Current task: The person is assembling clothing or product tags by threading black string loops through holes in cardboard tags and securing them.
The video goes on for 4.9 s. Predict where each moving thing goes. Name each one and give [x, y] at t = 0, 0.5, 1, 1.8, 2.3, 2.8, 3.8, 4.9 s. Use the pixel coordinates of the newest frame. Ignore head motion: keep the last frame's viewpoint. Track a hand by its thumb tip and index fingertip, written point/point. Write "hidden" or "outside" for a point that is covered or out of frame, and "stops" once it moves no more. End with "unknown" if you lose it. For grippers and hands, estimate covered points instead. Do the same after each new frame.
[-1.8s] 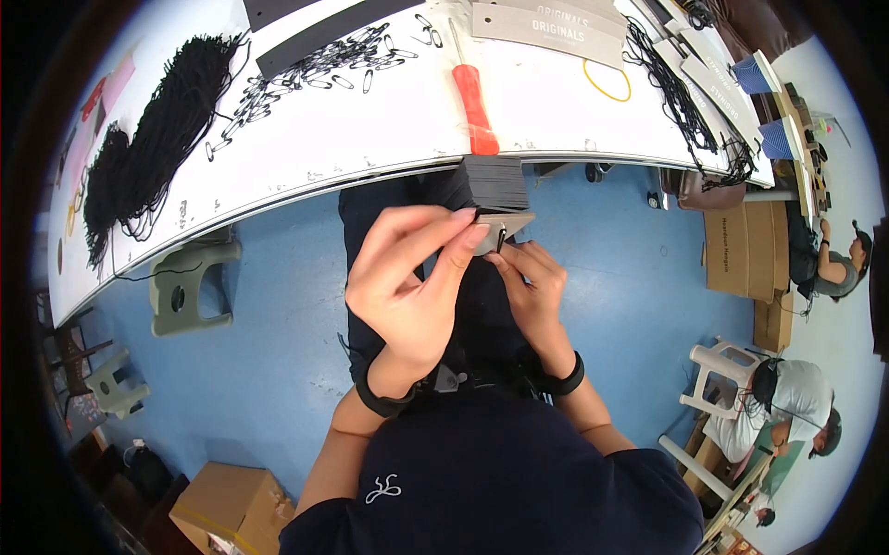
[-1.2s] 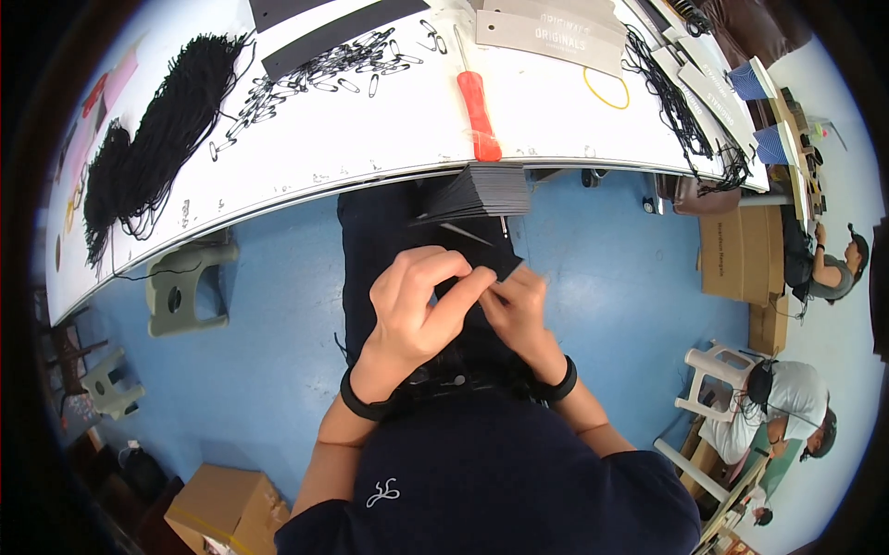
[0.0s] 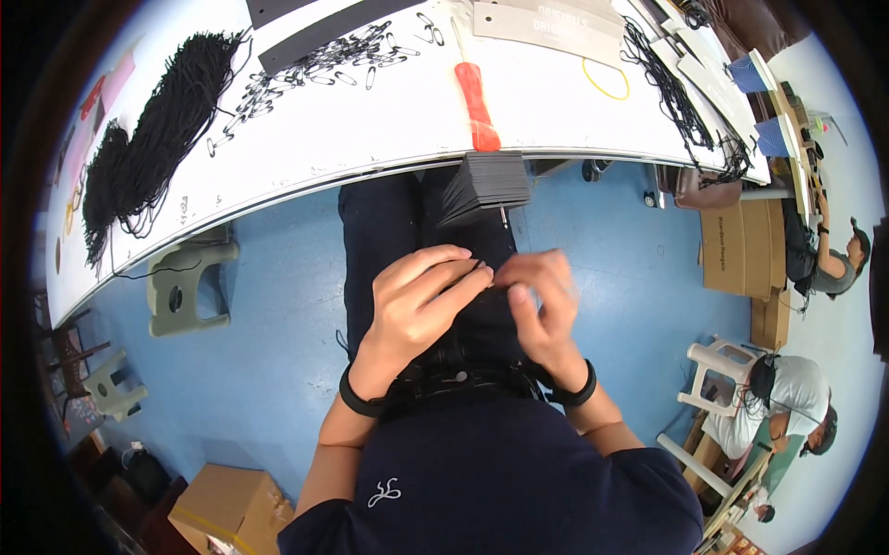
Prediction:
beige cardboard tag: [463, 273] [444, 304] [462, 309] [450, 317] [448, 318] [453, 300] [743, 106] [716, 84]
black string loop: [497, 277] [505, 236] [483, 281] [520, 252] [506, 279] [522, 271] [741, 168] hidden
left hand: [470, 282]/[482, 269] [471, 297]/[469, 293] [476, 297]/[477, 299] [486, 302]/[479, 312] [493, 311]/[485, 312] [492, 311]/[451, 262] [308, 276]/[331, 266] [340, 257]/[376, 260]
right hand: [508, 283]/[506, 278] [504, 243]/[505, 240] [495, 285]/[460, 267] [525, 249]/[536, 220] [496, 300]/[540, 242] [541, 253]/[574, 206] [772, 163]/[766, 163] [672, 116]/[675, 111]

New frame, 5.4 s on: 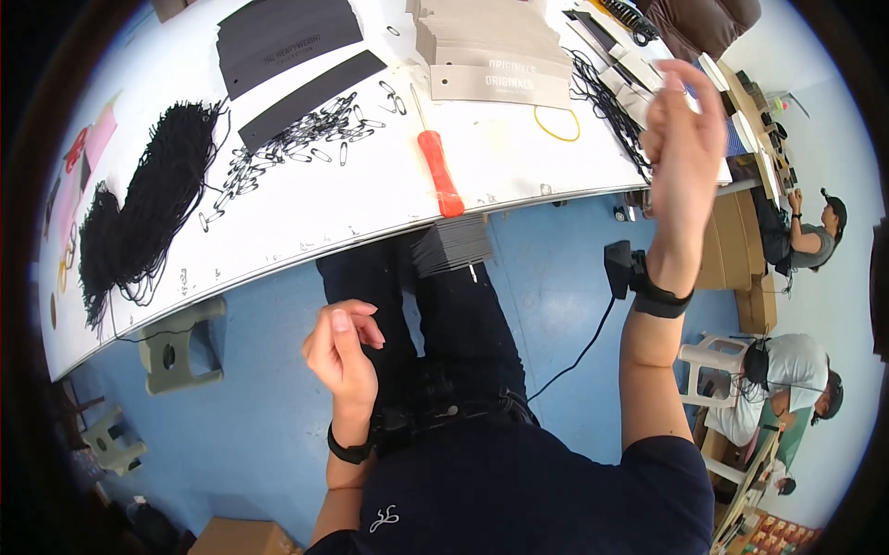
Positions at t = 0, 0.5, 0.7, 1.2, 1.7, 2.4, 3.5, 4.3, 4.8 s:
beige cardboard tag: [500, 85] [499, 74] [512, 55] [491, 293] [469, 264] [471, 264] [474, 261] [469, 305] [471, 315]
black string loop: [650, 125] [567, 111] [586, 117] [560, 303] [526, 336] [503, 290] [489, 282] stops
left hand: [333, 311]/[367, 312] [338, 308]/[370, 312] [339, 308]/[372, 314] [466, 303]/[462, 292] [446, 274]/[440, 285] [465, 285]/[454, 282] [454, 274]/[437, 262] [464, 319]/[477, 304] [461, 319]/[458, 314]
right hand: [660, 78]/[652, 67] [532, 103]/[549, 70] [570, 88]/[591, 80] [514, 305]/[537, 302] [546, 300]/[583, 257] [523, 294]/[522, 284] [496, 284]/[487, 281] [472, 324]/[475, 322] [479, 297]/[486, 286]

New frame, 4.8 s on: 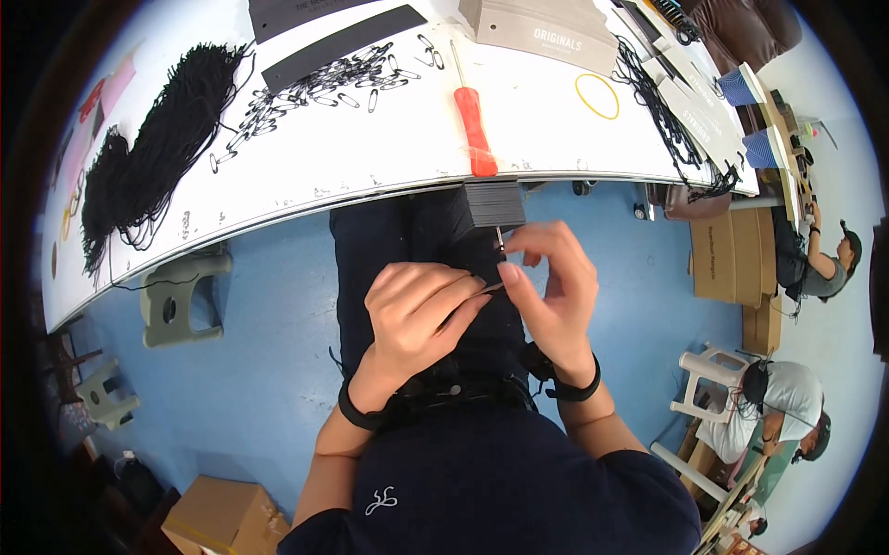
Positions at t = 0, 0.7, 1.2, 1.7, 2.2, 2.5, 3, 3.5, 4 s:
beige cardboard tag: [486, 290] [462, 342] [460, 335] [460, 325] [446, 324] [470, 332] [743, 152] [727, 110] [727, 110]
black string loop: [504, 258] [484, 307] [480, 299] [481, 292] [531, 279] [511, 310] [724, 180] hidden hidden
left hand: [475, 292]/[473, 287] [467, 303]/[470, 297] [476, 292]/[480, 284] [469, 291]/[486, 270] [461, 303]/[450, 276] [477, 320]/[458, 300] [437, 288]/[436, 302] [411, 283]/[414, 299] [399, 279]/[404, 296]
right hand: [497, 271]/[505, 260] [531, 308]/[517, 309] [491, 313]/[481, 297] [490, 308]/[488, 291] [592, 241]/[580, 241] [531, 302]/[531, 297] [778, 200]/[759, 198] [683, 88]/[694, 60] [568, 55]/[577, 24]

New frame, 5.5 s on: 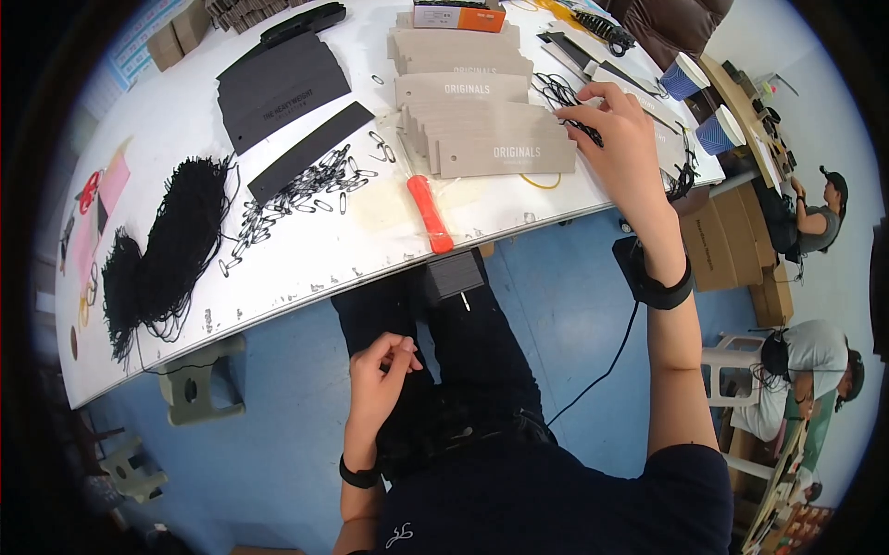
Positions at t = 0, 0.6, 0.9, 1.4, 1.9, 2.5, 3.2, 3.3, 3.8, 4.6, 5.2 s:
beige cardboard tag: [507, 154] [507, 154] [506, 153] [504, 150] [490, 313] [471, 315] [465, 292] [465, 293] [464, 292] [470, 303] [406, 319]
black string loop: [586, 128] [688, 157] [563, 152] [565, 154] [559, 322] [524, 345] [490, 304] [490, 304] [487, 314] [484, 310] [482, 323]
right hand: [570, 131]/[570, 111] [710, 136]/[695, 121] [532, 176]/[545, 152] [533, 168]/[544, 143] [513, 324]/[527, 316] [525, 325]/[547, 291] [518, 263]/[539, 235] [520, 266]/[540, 238] [497, 317]/[495, 315] [489, 312]/[486, 310] [468, 345]/[475, 339]

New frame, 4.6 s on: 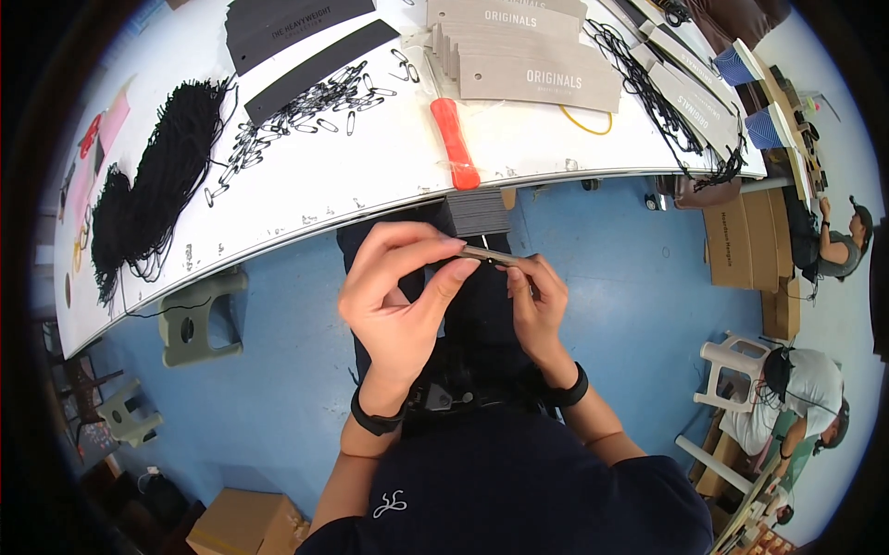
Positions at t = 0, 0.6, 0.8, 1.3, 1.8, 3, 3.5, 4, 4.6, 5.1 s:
beige cardboard tag: [489, 255] [414, 266] [469, 299] [470, 311] [451, 338] [451, 307] [457, 326] [472, 327] [757, 133] [697, 87]
black string loop: [500, 265] [498, 279] [494, 312] [491, 265] [481, 331] [510, 285] [510, 299] [514, 298] [738, 162] hidden
left hand: [470, 259]/[451, 238] [476, 297]/[486, 288] [467, 302]/[482, 292] [481, 310]/[480, 302] [460, 299]/[459, 309] [488, 322]/[476, 285] [495, 331]/[484, 323] [521, 372]/[491, 272] [341, 382]/[357, 319] [396, 327]/[401, 305]
right hand: [505, 268]/[502, 266] [479, 301]/[487, 296] [489, 321]/[496, 317] [490, 269]/[495, 254] [513, 325]/[478, 329] [528, 289]/[528, 275] [529, 299]/[525, 291] [542, 280]/[547, 272] [790, 200]/[784, 188] [640, 87]/[655, 77]

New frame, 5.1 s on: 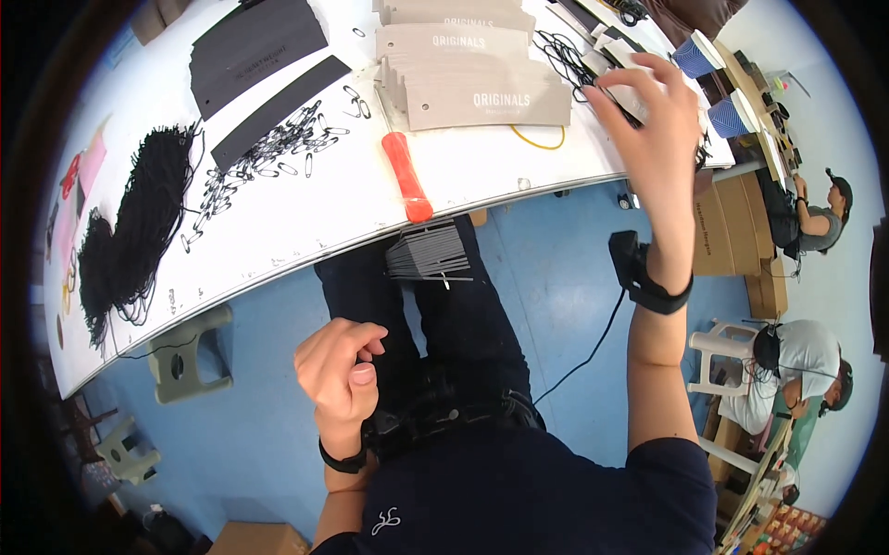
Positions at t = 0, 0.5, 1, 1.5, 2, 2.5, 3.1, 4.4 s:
beige cardboard tag: [489, 104] [489, 104] [489, 104] [489, 104] [485, 103] [613, 217] [465, 296] [451, 266]
black string loop: hidden [605, 81] [627, 89] [551, 136] [618, 182] [687, 244] [536, 305] [478, 280]
left hand: [371, 355]/[376, 333] [378, 351]/[384, 328] [381, 342]/[384, 328] [388, 339]/[387, 327] [387, 334]/[384, 330] [415, 327]/[407, 321] [449, 293]/[442, 294] [435, 279]/[415, 289]
right hand: [595, 94]/[610, 81] [592, 73]/[597, 71] [615, 45]/[621, 45] [540, 105]/[525, 80] [524, 125]/[513, 83] [642, 212]/[654, 203] [485, 304]/[489, 294] [492, 289]/[494, 267]

